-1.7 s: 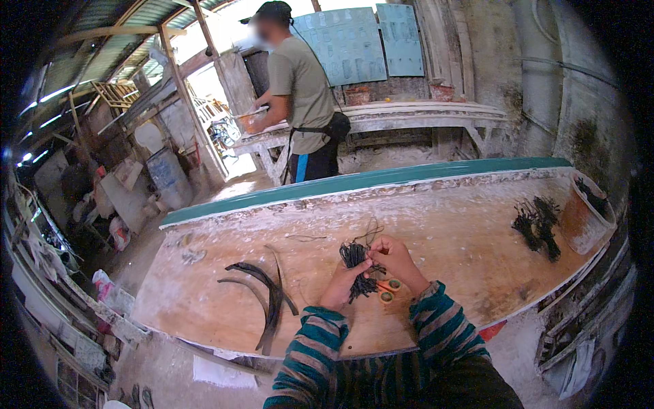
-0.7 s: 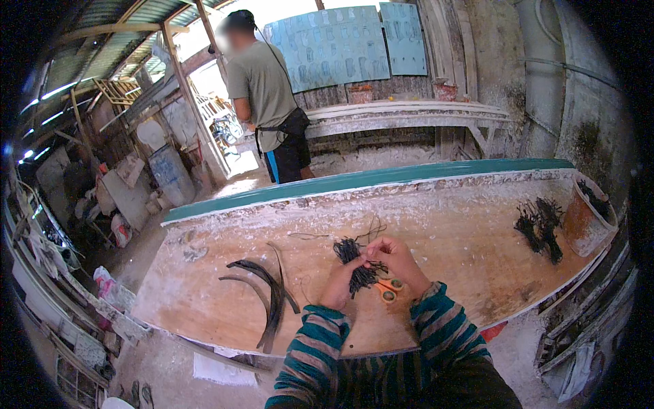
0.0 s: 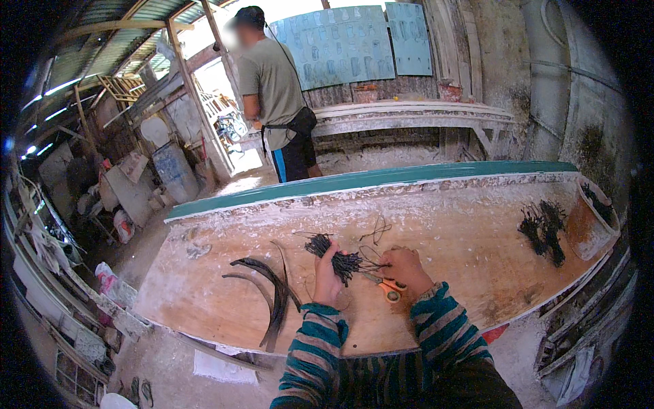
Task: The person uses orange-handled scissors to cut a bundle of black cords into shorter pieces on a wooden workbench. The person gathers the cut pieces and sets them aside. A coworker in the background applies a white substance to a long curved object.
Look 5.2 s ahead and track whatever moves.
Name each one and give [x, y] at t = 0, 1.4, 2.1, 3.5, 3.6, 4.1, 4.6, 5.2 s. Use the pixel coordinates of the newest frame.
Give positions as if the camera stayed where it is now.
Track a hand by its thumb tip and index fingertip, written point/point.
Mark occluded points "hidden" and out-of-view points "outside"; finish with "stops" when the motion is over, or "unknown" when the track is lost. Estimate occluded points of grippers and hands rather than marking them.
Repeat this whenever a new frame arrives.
bundle of short black cords: [333, 258] [350, 261] [344, 259] [346, 264] [347, 264] [339, 258] [339, 258] [330, 257]
left hand: [334, 243]/[333, 243] [353, 245]/[354, 251] [351, 245]/[347, 244] [345, 245]/[351, 246] [346, 246]/[353, 246] [340, 244]/[348, 245] [340, 243]/[345, 244] [327, 240]/[329, 238]
right hand: [382, 272]/[384, 263] [364, 261]/[364, 258] [367, 264]/[361, 256] [375, 264]/[367, 258] [372, 267]/[364, 262] [365, 272]/[356, 271] [365, 271]/[358, 267] [389, 245]/[386, 240]

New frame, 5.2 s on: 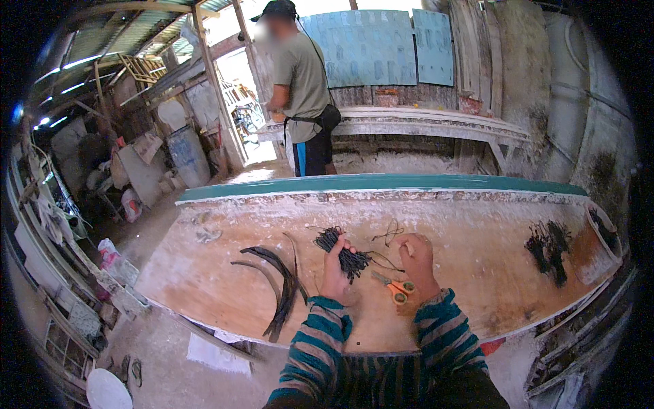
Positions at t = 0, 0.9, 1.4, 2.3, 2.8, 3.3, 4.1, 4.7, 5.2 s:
bundle of short black cords: [342, 254] [350, 258] [361, 261] [358, 258] [345, 255] [328, 253] [360, 254] [352, 249] [354, 250]
thin black tying cord: [390, 233] [390, 233] [390, 233] [390, 233] [390, 233] [390, 233] [387, 235] [386, 235] [379, 240]
left hand: [341, 237]/[343, 235] [353, 241]/[355, 243] [364, 244]/[370, 247] [360, 242]/[365, 248] [345, 239]/[347, 245] [324, 237]/[325, 242] [361, 238]/[369, 238] [351, 233]/[356, 241] [360, 237]/[361, 240]
right hand: [401, 247]/[399, 242] [393, 259]/[393, 251] [383, 258]/[382, 247] [385, 269]/[375, 257] [381, 265]/[377, 259] [392, 256]/[393, 240] [397, 241]/[394, 235] [377, 257]/[374, 253] [388, 250]/[383, 234]

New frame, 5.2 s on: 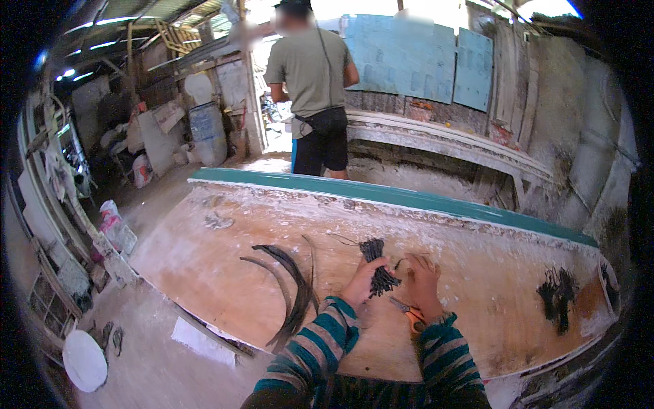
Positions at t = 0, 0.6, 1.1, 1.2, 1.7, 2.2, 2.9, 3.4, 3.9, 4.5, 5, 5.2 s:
bundle of short black cords: [378, 268] [401, 271] [394, 270] [398, 274] [398, 282] [388, 281] [380, 274] [383, 277] [382, 279] [385, 288] [374, 293] [373, 292]
thin black tying cord: [403, 261] [415, 260] [425, 259] [433, 259] [428, 266] [422, 268] [408, 266] [401, 265] hidden hidden hidden hidden
left hand: [387, 257]/[387, 259] [406, 261]/[408, 262] [401, 261]/[403, 265] [406, 265]/[408, 267] [411, 277]/[413, 274] [398, 273]/[398, 273] [387, 262]/[385, 262] [393, 267]/[393, 267] [388, 269]/[392, 268] [395, 286]/[400, 278] [384, 289]/[389, 273] [385, 289]/[389, 273]
right hand: [410, 273]/[408, 256] [413, 272]/[413, 265] [426, 260]/[426, 259] [434, 259]/[434, 257] [434, 262]/[433, 261] [429, 267]/[429, 265] [415, 270]/[413, 268] [405, 271]/[406, 267] [393, 282]/[393, 274] [392, 296]/[393, 291] [387, 297]/[386, 286] [385, 295]/[387, 284]

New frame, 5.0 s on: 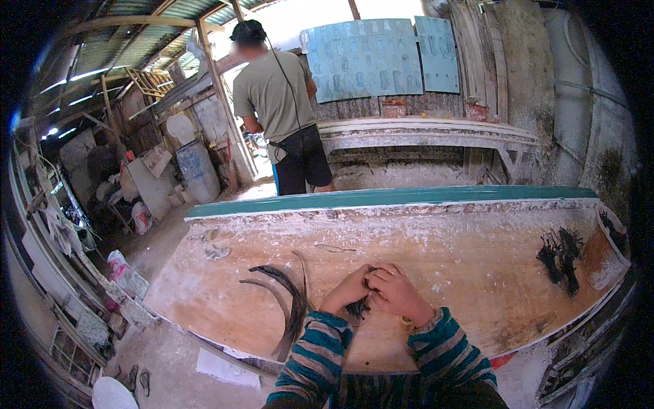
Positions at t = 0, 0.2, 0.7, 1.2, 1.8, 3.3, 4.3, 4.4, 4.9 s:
bundle of short black cords: [364, 292] [363, 291] [366, 289] [366, 289] [369, 286] [381, 290] stops
thin black tying cord: hidden hidden [375, 262] [377, 263] [384, 262] [383, 271] stops
left hand: [375, 287]/[377, 271] [375, 287]/[377, 271] [376, 281]/[370, 273] [378, 282]/[375, 271] [374, 271]/[382, 266] [382, 275]/[376, 256] [381, 276]/[382, 254] [383, 275]/[382, 254] [386, 278]/[384, 256]
right hand: [374, 294]/[371, 283] [373, 292]/[372, 282] [373, 287]/[375, 279] [375, 284]/[375, 275] [381, 277]/[383, 271] [390, 274]/[389, 271] [397, 279]/[393, 276] stops

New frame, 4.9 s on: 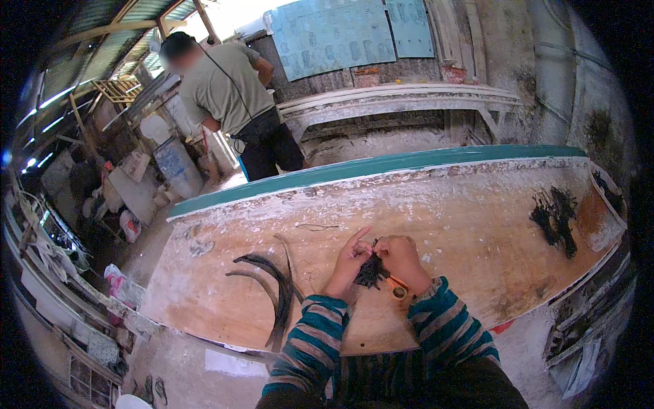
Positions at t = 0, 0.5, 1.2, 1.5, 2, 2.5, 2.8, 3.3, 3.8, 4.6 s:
bundle of short black cords: [372, 268] [371, 266] [374, 267] [374, 267] [369, 261] [370, 260] [370, 260] [373, 250] [367, 247] [374, 247]
left hand: [372, 252]/[368, 229] [369, 253]/[365, 232] [365, 250]/[368, 240] [365, 252]/[369, 244] [361, 247]/[363, 240] [359, 245]/[363, 244] [364, 245]/[366, 241] [368, 245]/[363, 231] [371, 250]/[369, 246] [378, 252]/[374, 251]
right hand: [382, 252]/[380, 251] [375, 249]/[379, 246] [371, 250]/[370, 248] [375, 249]/[372, 251] [374, 244]/[373, 242] [373, 244]/[374, 241] [370, 248]/[372, 241] [380, 238]/[383, 236] [377, 240]/[378, 242] [381, 244]/[382, 246]

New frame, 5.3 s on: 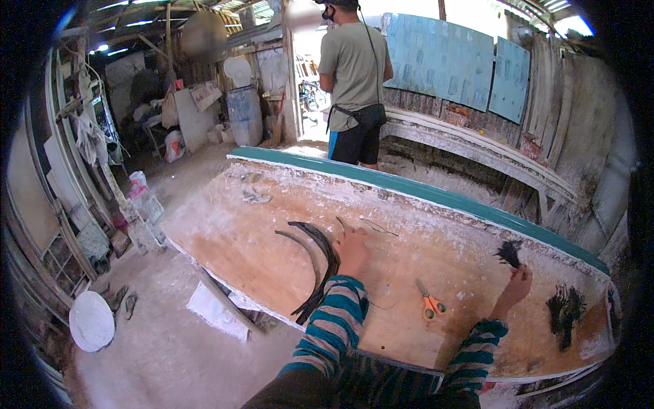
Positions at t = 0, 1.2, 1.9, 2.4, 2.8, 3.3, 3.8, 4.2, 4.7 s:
bundle of short black cords: [511, 257] [545, 306] stops
long black rubber strip: [344, 229] [420, 253] [445, 260] [424, 256] [426, 257] stops
left hand: [363, 245]/[363, 234] [411, 245]/[412, 245] [371, 224]/[370, 219] [411, 251]/[416, 247] stops
right hand: [521, 267]/[519, 267] [412, 269]/[408, 266] [442, 255]/[436, 257] [424, 263]/[421, 261] [418, 265]/[416, 262] [417, 264]/[417, 262] [417, 265]/[415, 262] [423, 261]/[416, 260] [422, 261]/[415, 262]

